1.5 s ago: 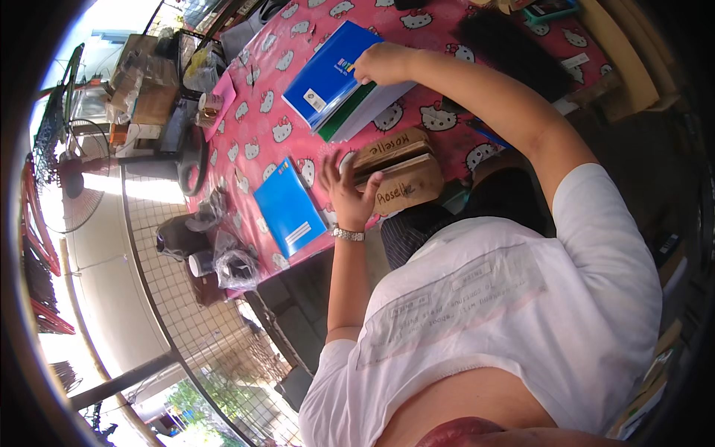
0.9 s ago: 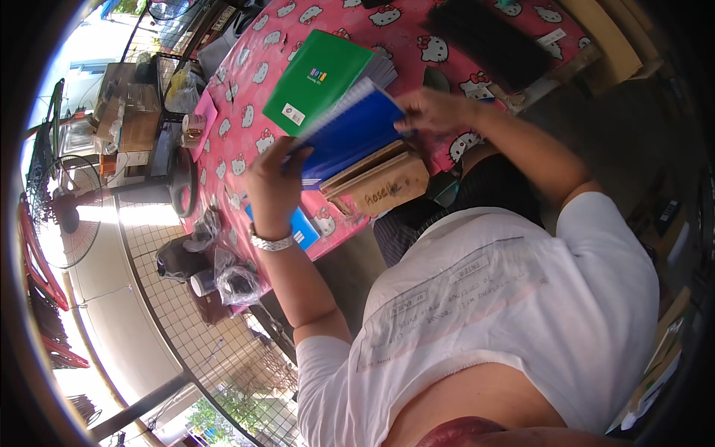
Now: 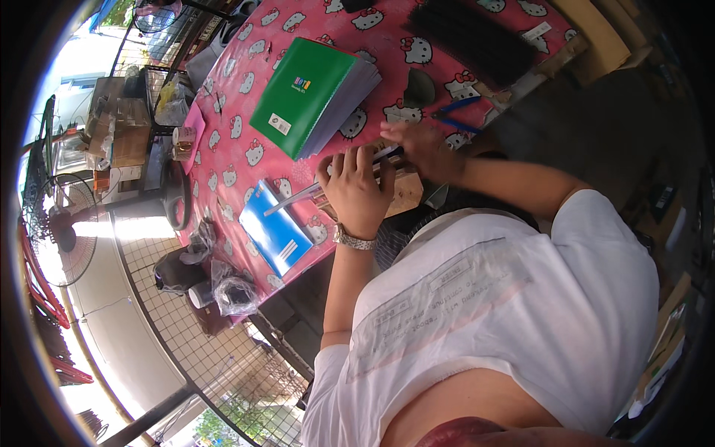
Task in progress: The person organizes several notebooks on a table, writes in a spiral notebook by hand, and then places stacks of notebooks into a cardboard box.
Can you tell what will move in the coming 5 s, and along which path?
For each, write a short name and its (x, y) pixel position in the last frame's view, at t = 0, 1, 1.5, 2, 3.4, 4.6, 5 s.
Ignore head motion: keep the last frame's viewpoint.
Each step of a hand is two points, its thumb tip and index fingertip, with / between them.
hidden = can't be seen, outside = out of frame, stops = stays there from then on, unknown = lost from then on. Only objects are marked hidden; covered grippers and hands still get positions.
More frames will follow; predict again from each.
dark green rubber pad: (419, 88) (419, 88) (419, 88) (419, 88) (419, 88) (379, 143) (377, 141)
black spiral binding coil: hidden hidden hidden (396, 138) (395, 147) (394, 159) (394, 155)
left hand: (384, 162)/(370, 152) (386, 160)/(378, 144) (380, 160)/(379, 146) (378, 159)/(375, 150) (391, 161)/(382, 145) (387, 166)/(373, 161) (385, 167)/(371, 157)
right hand: (398, 164)/(386, 134) (420, 131)/(393, 132) (417, 132)/(385, 134) (423, 138)/(393, 146) (413, 154)/(400, 140) (399, 154)/(379, 154) (391, 152)/(379, 149)

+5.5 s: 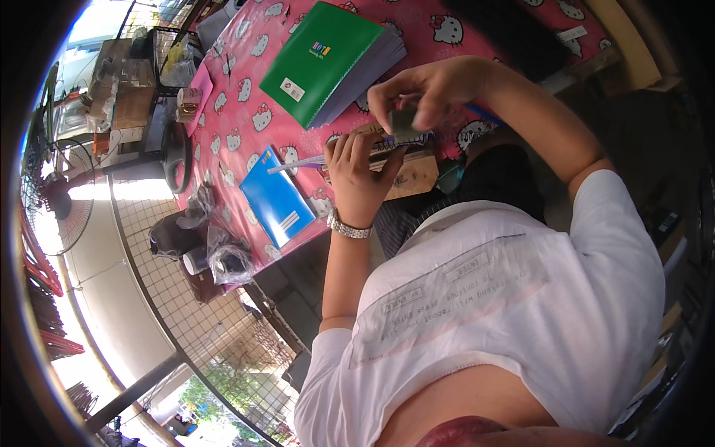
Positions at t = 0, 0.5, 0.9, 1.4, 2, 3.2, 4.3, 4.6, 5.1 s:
dark blue notebook: (341, 155) (351, 150) (360, 150) (360, 148) (396, 143) (412, 141) (401, 142) (389, 146) (391, 125)
dark green rubber pad: (403, 122) (372, 126) (380, 126) (373, 118) (367, 134) (364, 138) (334, 141) (361, 119) (460, 40)
black spiral binding coil: (416, 139) (419, 138) (441, 136) (441, 126) (454, 138) (448, 140) (422, 142) (411, 138) (388, 115)
left hand: (399, 148)/(380, 138) (366, 148)/(348, 138) (382, 150)/(364, 139) (367, 151)/(347, 144) (361, 159)/(346, 150) (345, 162)/(329, 151) (336, 165)/(319, 153) (334, 163)/(318, 153) (309, 144)/(311, 139)
right hand: (421, 143)/(398, 134) (384, 135)/(366, 133) (406, 139)/(382, 140) (373, 141)/(363, 130) (382, 148)/(366, 143) (366, 156)/(346, 148) (336, 156)/(320, 154) (351, 141)/(346, 130) (473, 115)/(466, 83)

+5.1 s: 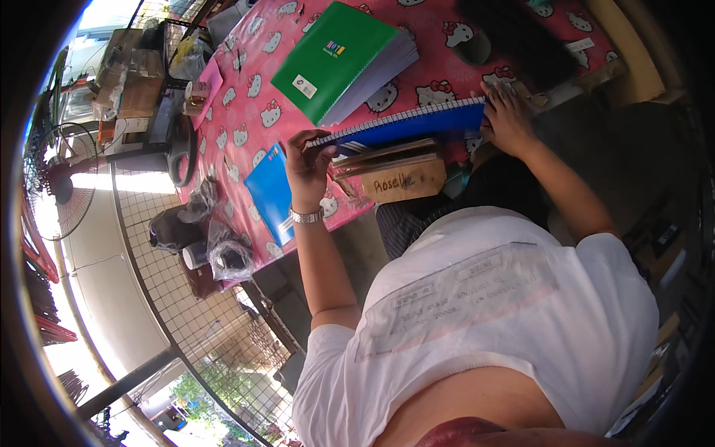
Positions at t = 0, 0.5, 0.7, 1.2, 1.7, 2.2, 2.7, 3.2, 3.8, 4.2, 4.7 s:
dark blue notebook: (402, 126) (425, 113) (415, 111) (409, 109) (409, 109) (329, 154) (271, 212) (215, 243) (285, 185) (282, 186) (284, 194)
green notebook: (333, 61) (333, 61) (333, 61) (333, 61) (333, 61) (333, 61) (333, 61) (333, 61) (333, 61) (332, 66) (333, 133)
blue-handled pliers: (497, 112) (365, 158) (347, 160) (346, 167) (347, 164) (403, 166) (475, 104) stops
black spiral binding coil: (400, 116) (396, 103) (395, 95) (388, 88) (388, 88) (328, 152) (269, 203) (209, 224) (309, 174) (303, 175) (311, 196)
left hand: (320, 141)/(322, 136) (325, 143)/(320, 132) (322, 144)/(318, 133) (321, 145)/(319, 138) (326, 144)/(321, 140) (268, 205)/(260, 196) (222, 178)/(226, 178) (171, 246)/(144, 271) (285, 206)/(273, 199) (280, 207)/(268, 203) (234, 165)/(220, 150)
right hand: (481, 121)/(476, 89) (379, 175)/(358, 136) (352, 177)/(340, 143) (343, 184)/(346, 154) (349, 181)/(349, 152) (402, 185)/(380, 143) (442, 85)/(436, 62) (262, 237)/(245, 224) (340, 78)/(320, 67) (370, 70)/(353, 63) (331, 103)/(322, 98)

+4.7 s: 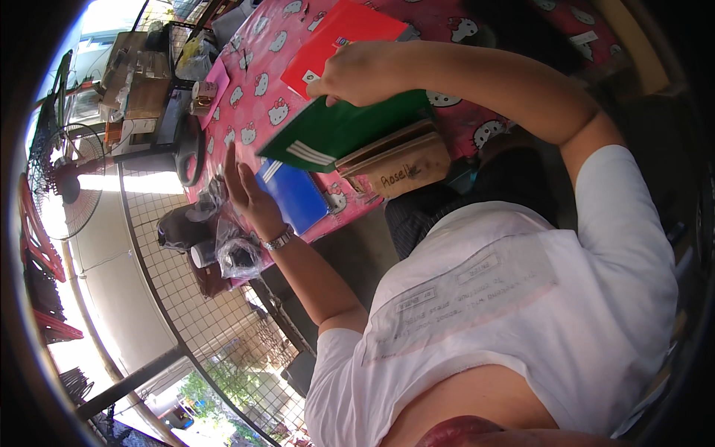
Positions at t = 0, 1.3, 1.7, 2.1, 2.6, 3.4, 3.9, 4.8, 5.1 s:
green notebook: (341, 129) (346, 152) (346, 151) (345, 155) (344, 152) (346, 154) (385, 147) (359, 155) (363, 157)
dark green rubber pad: (480, 38) (480, 38) (480, 38) (480, 38) (455, 12) outside (449, 57) (448, 129) (434, 127)
black spiral binding coil: hidden hidden (459, 87) (436, 111) (431, 113) (433, 118) (453, 140) (455, 150) (443, 150)
left hand: (242, 160)/(228, 146) (422, 116)/(399, 121) (416, 125)/(410, 113) (413, 129)/(410, 114) (413, 121)/(407, 112) (411, 130)/(409, 126) (432, 165)/(427, 147) (429, 155)/(415, 138) (427, 158)/(411, 139)
right hand: (339, 97)/(330, 92) (476, 24)/(478, 24) (446, 101)/(431, 94) (436, 111)/(419, 106) (444, 110)/(425, 106) outside (450, 62)/(447, 39) (479, 136)/(437, 141) (453, 145)/(425, 128)

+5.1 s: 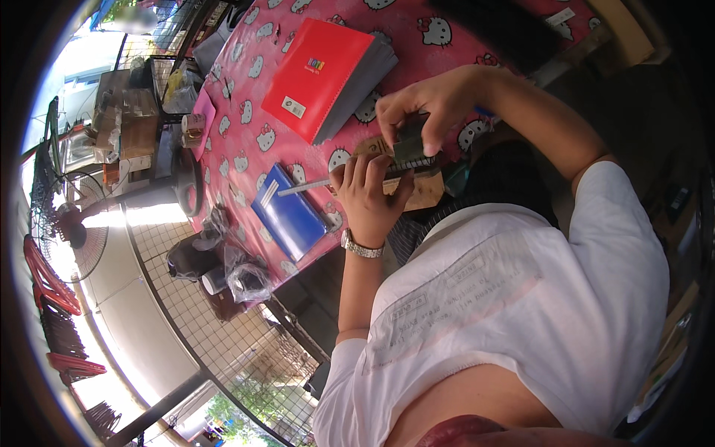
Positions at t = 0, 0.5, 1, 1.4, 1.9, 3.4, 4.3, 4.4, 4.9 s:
green notebook: (346, 179) (343, 176) (355, 178) (353, 181) (356, 174) (373, 172) (366, 149) (387, 138) (380, 140)
blue-handled pliers: (483, 111) (483, 111) (483, 111) (483, 111) (483, 111) hidden (407, 146) (344, 190) (326, 188)
dark green rubber pad: (410, 142) (399, 150) (362, 150) (357, 155) (326, 170) (343, 144) (439, 39) stops
black spiral binding coil: (422, 163) (427, 166) (445, 146) (438, 148) (415, 149) (394, 160) (357, 129) (368, 128) (359, 121)
left hand: (408, 172)/(389, 157) (403, 170)/(381, 159) (370, 176)/(346, 169) (370, 176)/(345, 167) (339, 182)/(316, 175) (326, 181)/(313, 170) (311, 166)/(304, 159) (312, 156)/(305, 149) (316, 166)/(313, 157)
right hand: (431, 158)/(403, 143) (433, 162)/(392, 167) (385, 162)/(363, 152) (381, 164)/(354, 155) (344, 170)/(325, 174) (354, 156)/(338, 150) (423, 160)/(419, 77) (368, 202)/(341, 159) (341, 202)/(329, 172)

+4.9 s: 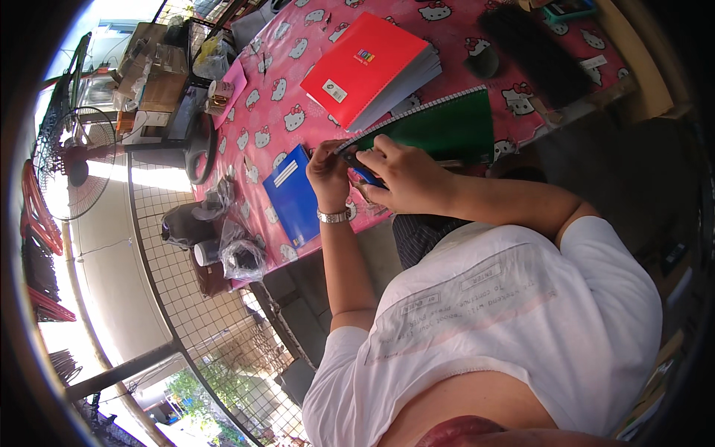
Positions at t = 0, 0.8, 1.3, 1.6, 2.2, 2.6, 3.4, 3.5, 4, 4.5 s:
green notebook: (430, 131) (295, 199) (300, 192) (285, 184) stops
red notebook: (364, 68) (364, 68) (364, 68) (364, 68) (367, 60) (370, 50) (356, 62) (355, 62) (347, 58) (345, 59)
blue-handled pliers: (363, 169) (457, 118) (467, 118) (467, 118) (467, 118) (467, 118) (467, 118) (467, 118) hidden hidden
black spiral binding coil: (411, 112) (315, 185) (321, 178) (332, 184) stops
left hand: (347, 152)/(347, 143) (277, 242)/(276, 239) (289, 239)/(287, 238) (288, 229)/(286, 235) (380, 90)/(378, 75) (352, 83)/(356, 67) (374, 92)/(371, 77) (374, 91)/(373, 78) (369, 83)/(368, 76) (371, 85)/(360, 76)
right hand: (370, 189)/(364, 158) (454, 122)/(448, 99) (442, 138)/(433, 110) (526, 38)/(529, 27) (522, 7)/(522, 2) (430, 58)/(425, 43) (392, 63)/(395, 57) (392, 64)/(396, 57) (383, 61)/(387, 58) (381, 60)/(390, 48)

